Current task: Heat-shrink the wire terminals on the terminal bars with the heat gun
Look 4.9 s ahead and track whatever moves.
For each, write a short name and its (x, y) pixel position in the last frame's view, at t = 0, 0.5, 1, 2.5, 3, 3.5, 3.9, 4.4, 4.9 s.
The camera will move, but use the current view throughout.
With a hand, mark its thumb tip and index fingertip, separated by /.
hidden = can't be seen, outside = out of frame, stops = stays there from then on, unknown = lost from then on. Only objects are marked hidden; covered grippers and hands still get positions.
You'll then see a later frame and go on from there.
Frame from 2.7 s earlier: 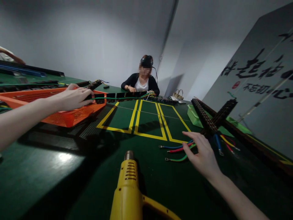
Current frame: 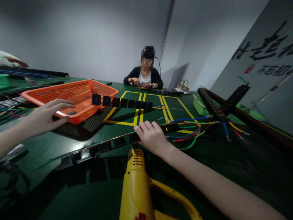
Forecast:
yellow heat gun: (136, 191) (136, 191) (136, 200) (153, 211) (145, 205) (148, 208) (169, 216) (181, 219) (151, 200)
black terminal bar with long green wire: (120, 142) (106, 138) (105, 133) (97, 140) stops
left hand: (70, 117)/(76, 107) (116, 141)/(116, 134) (110, 135)/(114, 128) (138, 143)/(138, 141) (137, 142)/(138, 141) (136, 142)/(138, 141) (137, 144)/(138, 141) (137, 143)/(138, 140) (137, 142)/(138, 139)
right hand: (138, 134)/(137, 129) (140, 162)/(137, 149) outside/(155, 201) outside/(178, 218) outside/(151, 184) outside/(156, 190) outside/(179, 198) outside/(196, 201) outside/(159, 189)

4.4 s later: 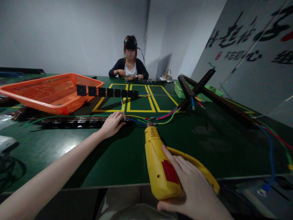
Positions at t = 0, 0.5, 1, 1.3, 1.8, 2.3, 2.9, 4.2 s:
yellow heat gun: (159, 163) (138, 157) (128, 157) (138, 158) (155, 160) (140, 157) (131, 155) (138, 157)
right hand: (160, 206)/(166, 145) (132, 207)/(142, 144) (121, 199)/(132, 144) (133, 204)/(141, 145) (150, 202)/(161, 145) (129, 203)/(144, 144) (119, 200)/(135, 143) (127, 205)/(142, 143)

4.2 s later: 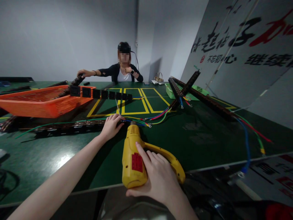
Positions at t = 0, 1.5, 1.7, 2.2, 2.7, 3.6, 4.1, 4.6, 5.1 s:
yellow heat gun: (134, 155) (152, 159) (145, 159) (137, 160) (155, 161) (142, 164) (135, 156) (154, 157) (137, 155)
black terminal bar with long green wire: (80, 126) (80, 130) (81, 130) (87, 129) (85, 129) (85, 129) (85, 129) (83, 130) (83, 131)
left hand: (123, 123)/(124, 120) (126, 125)/(127, 122) (127, 124)/(127, 123) (130, 117)/(133, 118) (132, 120)/(131, 123) stops
right hand: (126, 200)/(137, 142) (148, 199)/(157, 145) (139, 205)/(148, 146) (130, 204)/(139, 146) (153, 206)/(159, 147) (136, 197)/(146, 151) (126, 200)/(139, 144) (149, 198)/(159, 144) (130, 198)/(142, 143)

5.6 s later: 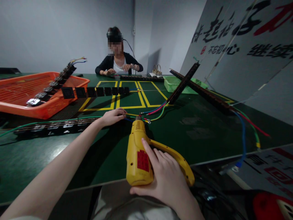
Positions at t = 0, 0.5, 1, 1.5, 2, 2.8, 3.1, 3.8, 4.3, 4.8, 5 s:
yellow heat gun: (139, 152) (145, 152) (131, 152) (133, 152) (142, 152) (116, 150) (129, 145) (129, 145) (118, 149) (130, 152) (138, 149)
left hand: (126, 116)/(126, 118) (126, 116)/(126, 118) (126, 114)/(127, 115) (127, 114)/(125, 117) (126, 110)/(125, 114) (122, 106)/(121, 109) (124, 107)/(123, 110) stops
right hand: (131, 194)/(143, 138) (138, 188)/(152, 138) (121, 195)/(136, 138) (124, 194)/(139, 138) (134, 189)/(148, 140) (106, 191)/(121, 137) (121, 186)/(134, 134) (121, 179)/(136, 133) (107, 187)/(122, 136) (123, 194)/(135, 139) (129, 187)/(144, 138)

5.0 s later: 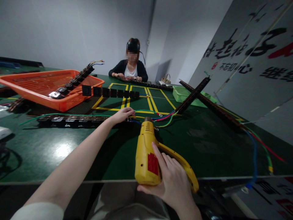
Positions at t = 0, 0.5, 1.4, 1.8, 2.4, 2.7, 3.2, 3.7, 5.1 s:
yellow heat gun: (147, 153) (139, 152) (147, 152) (153, 151) (135, 152) (131, 149) (144, 149) (157, 149) (142, 148)
right hand: (137, 188)/(155, 143) (128, 189)/(147, 141) (138, 188)/(155, 142) (143, 182)/(161, 142) (124, 192)/(142, 141) (120, 189)/(139, 138) (134, 183)/(150, 138) (148, 175)/(165, 140) (131, 182)/(148, 137)

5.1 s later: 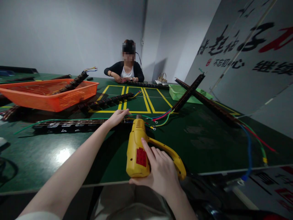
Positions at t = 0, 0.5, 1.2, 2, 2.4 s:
yellow heat gun: (138, 149) (147, 146) (132, 150) (160, 145) (156, 143)
black terminal bar with long green wire: (81, 125) (80, 126) (82, 126) (82, 118) (92, 116)
left hand: (130, 109)/(131, 116) (130, 109)/(131, 115) (129, 113)/(128, 116) (117, 105)/(115, 109) (121, 104)/(122, 107)
right hand: (129, 183)/(144, 137) (139, 175)/(153, 137) (121, 188)/(138, 138) (153, 170)/(166, 135) (139, 170)/(147, 136)

